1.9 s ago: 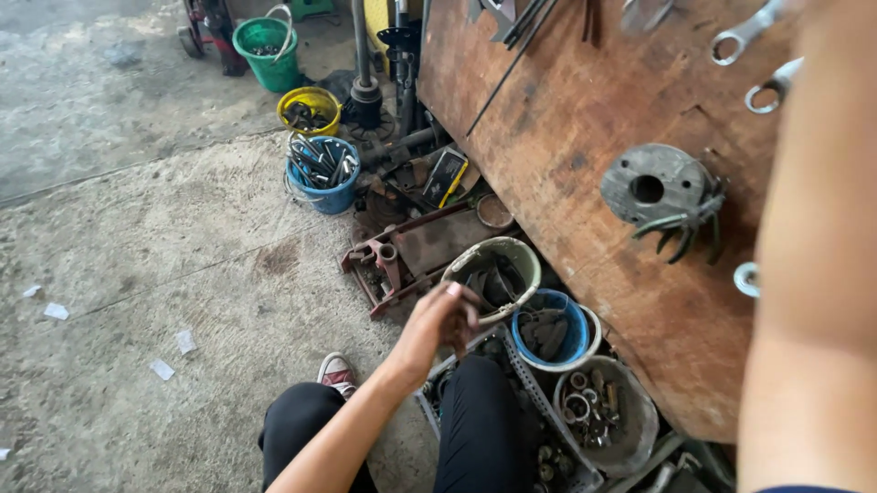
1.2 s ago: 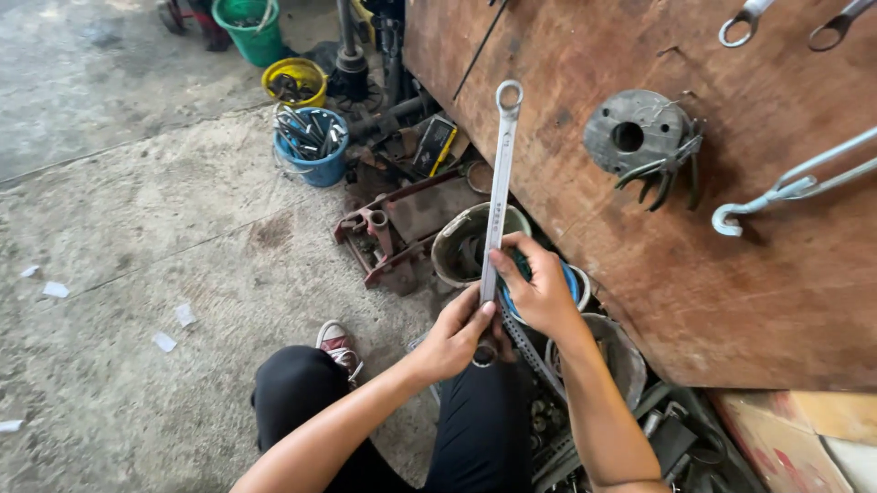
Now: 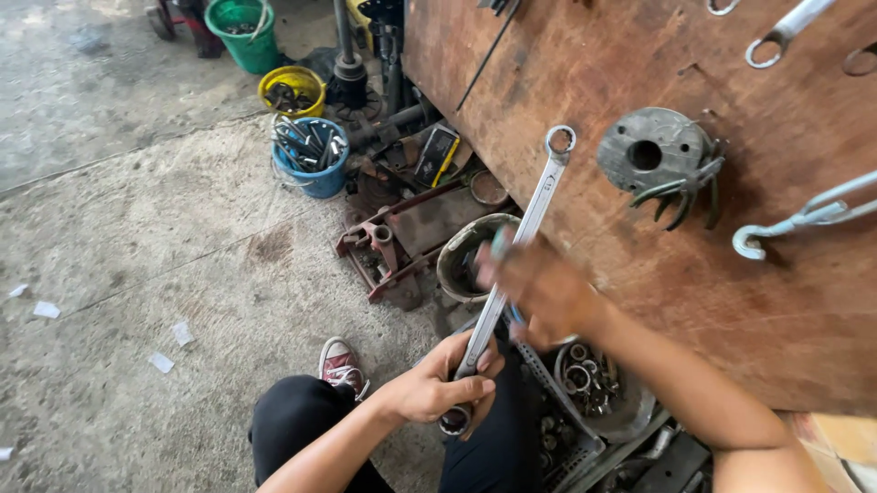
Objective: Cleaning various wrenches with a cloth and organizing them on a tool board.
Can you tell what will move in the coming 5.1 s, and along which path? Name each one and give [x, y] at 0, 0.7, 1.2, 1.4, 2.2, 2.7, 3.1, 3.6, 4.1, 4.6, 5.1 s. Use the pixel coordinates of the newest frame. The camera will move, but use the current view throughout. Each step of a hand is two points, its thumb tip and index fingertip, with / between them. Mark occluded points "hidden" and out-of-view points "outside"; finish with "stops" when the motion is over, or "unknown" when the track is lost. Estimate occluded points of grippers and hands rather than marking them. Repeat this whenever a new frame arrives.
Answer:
long silver double-ended ring wrench: [510, 274] [532, 271] [509, 269] [511, 268] [557, 250] [544, 226] [557, 244] [561, 261] [473, 214] [415, 223] [468, 276]
small teal cloth: [499, 246] hidden hidden hidden [599, 116] [638, 70] [654, 82] [667, 151] [447, 263] [457, 274] [503, 168]
left hand: [491, 385]/[479, 366] [493, 389]/[485, 369] [486, 376]/[478, 360] [492, 357]/[506, 333] [488, 372]/[499, 364] [473, 348]/[481, 344] [482, 345]/[483, 337] [482, 355]/[490, 352] [474, 350]/[477, 346] [376, 263]/[441, 292] [460, 301]/[474, 285]
right hand: [509, 323]/[487, 269] [511, 317]/[522, 264] [478, 334]/[483, 295] [470, 343]/[495, 298] [559, 189]/[565, 170] [636, 35]/[625, 67] [695, 129]/[681, 87] [691, 184]/[681, 137] [471, 291]/[484, 257] [484, 281]/[485, 264] [535, 192]/[515, 186]

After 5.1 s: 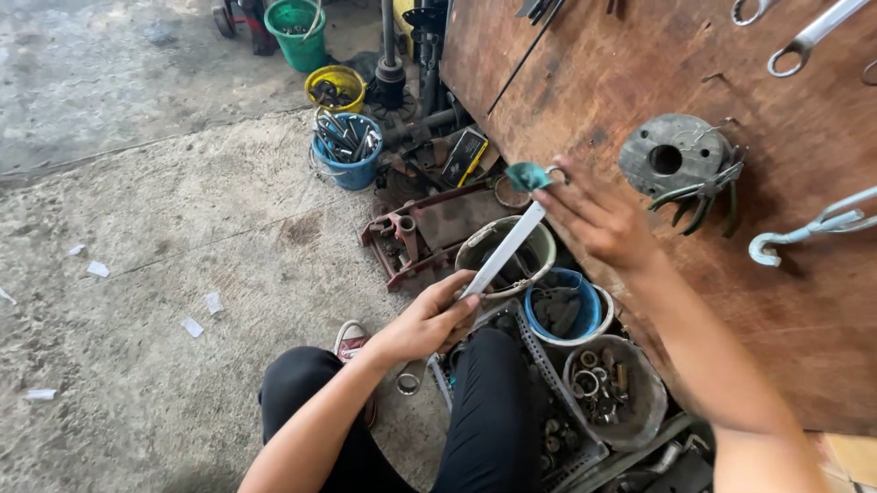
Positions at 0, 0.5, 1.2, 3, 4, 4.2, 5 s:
long silver double-ended ring wrench: [485, 277] [480, 256] [526, 251] outside outside outside outside
small teal cloth: [528, 177] [505, 205] [548, 160] hidden outside outside outside
left hand: [476, 300]/[490, 287] [468, 289]/[483, 282] [496, 300]/[504, 312] [410, 194]/[414, 197] [518, 20]/[519, 34] [544, 2]/[544, 16] outside
right hand: [556, 202]/[537, 194] [536, 232]/[538, 204] [572, 178]/[575, 156] outside outside outside outside

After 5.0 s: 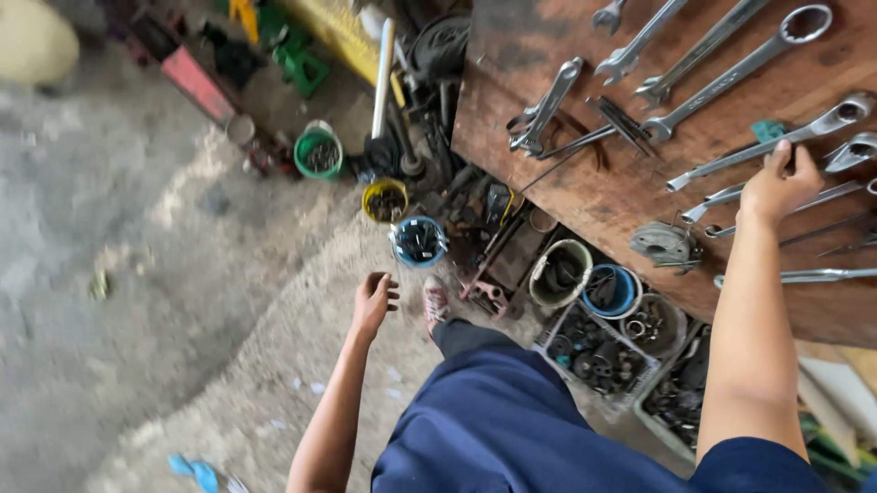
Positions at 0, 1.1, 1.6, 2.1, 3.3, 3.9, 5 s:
long silver double-ended ring wrench: [767, 145] [467, 238] stops
small teal cloth: [767, 133] [415, 325] [424, 329] [424, 332] [413, 345] [372, 352] [294, 310]
steel combination wrench with stamped lettering: hidden hidden hidden hidden [390, 380] [388, 394] [322, 346]
right hand: [780, 139]/[785, 137] [428, 333]/[425, 324] [437, 336]/[435, 328] [440, 340]/[436, 332] [404, 359]/[407, 341] [402, 361]/[381, 349] [328, 309]/[301, 312]

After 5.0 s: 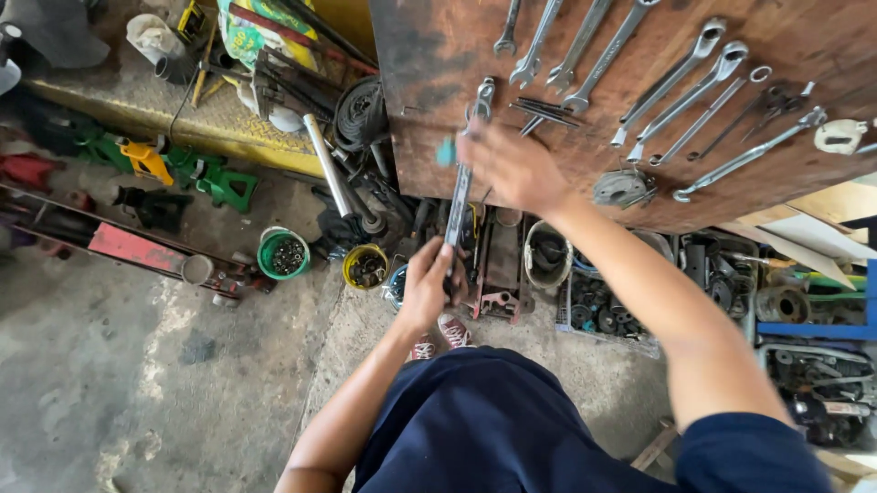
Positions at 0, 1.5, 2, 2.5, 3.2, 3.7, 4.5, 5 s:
small teal cloth: [448, 152] [411, 190] [448, 135] [435, 123] [529, 129] [527, 120] [498, 154] [439, 192]
steel combination wrench with stamped lettering: [460, 194] [432, 166] [416, 168] [435, 182] [447, 193] [454, 198] [446, 199] [451, 206]
left hand: [449, 244]/[458, 260] [406, 206]/[429, 229] [407, 212]/[430, 224] [429, 221]/[444, 235] [441, 230]/[449, 245] [448, 240]/[456, 253] stops
right hand: [476, 163]/[454, 154] [438, 201]/[418, 185] [475, 127]/[482, 102] [449, 150]/[451, 138] [532, 144]/[538, 146] [520, 143]/[517, 142] [518, 144]/[519, 150] [449, 205]/[454, 198]

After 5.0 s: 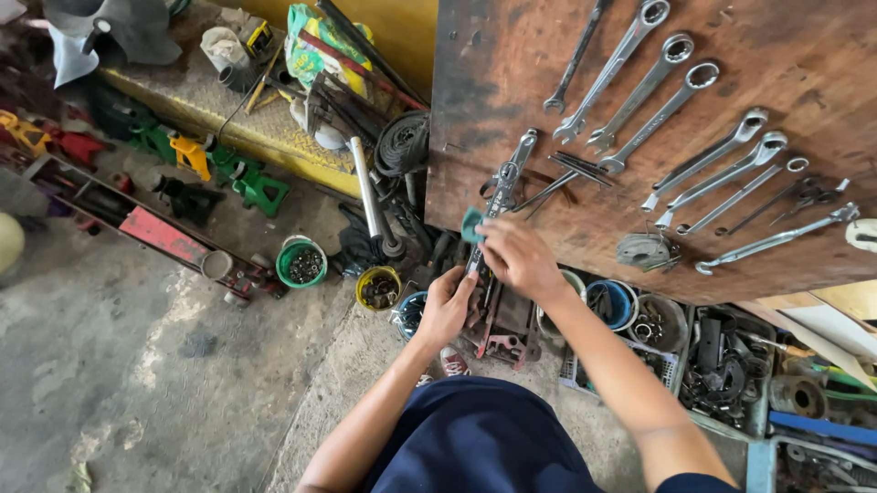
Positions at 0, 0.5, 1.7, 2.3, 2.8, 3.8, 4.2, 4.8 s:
small teal cloth: [474, 225] [474, 230] [456, 183] [433, 254] [484, 182] [467, 266] stops
steel combination wrench with stamped lettering: [484, 240] [484, 239] [459, 228] [454, 222] [465, 236] [416, 210] [450, 227] [447, 248]
left hand: [475, 273]/[479, 288] [474, 272]/[478, 286] [447, 262]/[461, 274] [413, 254]/[449, 283] [447, 266]/[461, 277] [434, 256]/[431, 250] [456, 274]/[454, 266] [457, 288]/[454, 280]
right hand: [482, 238]/[488, 232] [491, 243]/[483, 234] [482, 195]/[455, 188] [469, 271]/[440, 260] [505, 188]/[482, 173] [491, 260]/[480, 255] [503, 264]/[492, 254] [492, 260]/[468, 266]

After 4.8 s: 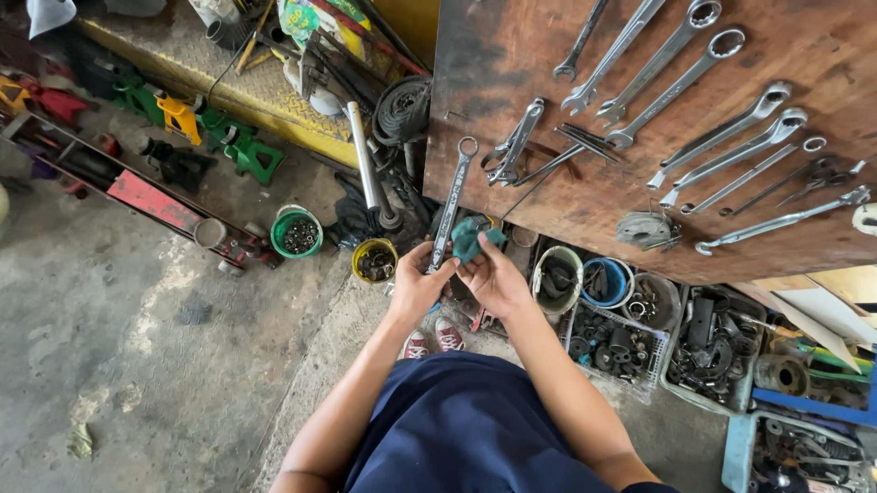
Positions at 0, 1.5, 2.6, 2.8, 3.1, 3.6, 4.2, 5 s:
small teal cloth: [473, 240] [442, 161] [433, 175] [440, 161] [441, 205] [441, 214] [539, 139] [529, 124]
steel combination wrench with stamped lettering: [447, 219] [450, 191] [450, 219] [453, 194] [447, 124] [440, 137] [475, 193] [485, 198]
left hand: [457, 261]/[453, 253] [447, 230]/[454, 244] [441, 134]/[433, 119] [454, 95]/[450, 87] [436, 20]/[432, 13] [427, 42]/[428, 39] [425, 228]/[437, 212] [471, 252]/[480, 272]
right hand: [493, 233]/[467, 239] [461, 160]/[450, 157] [454, 175]/[442, 159] [459, 171]/[446, 156] [462, 204]/[450, 193] [462, 209]/[452, 206] [538, 145]/[543, 136] [515, 151]/[515, 135]

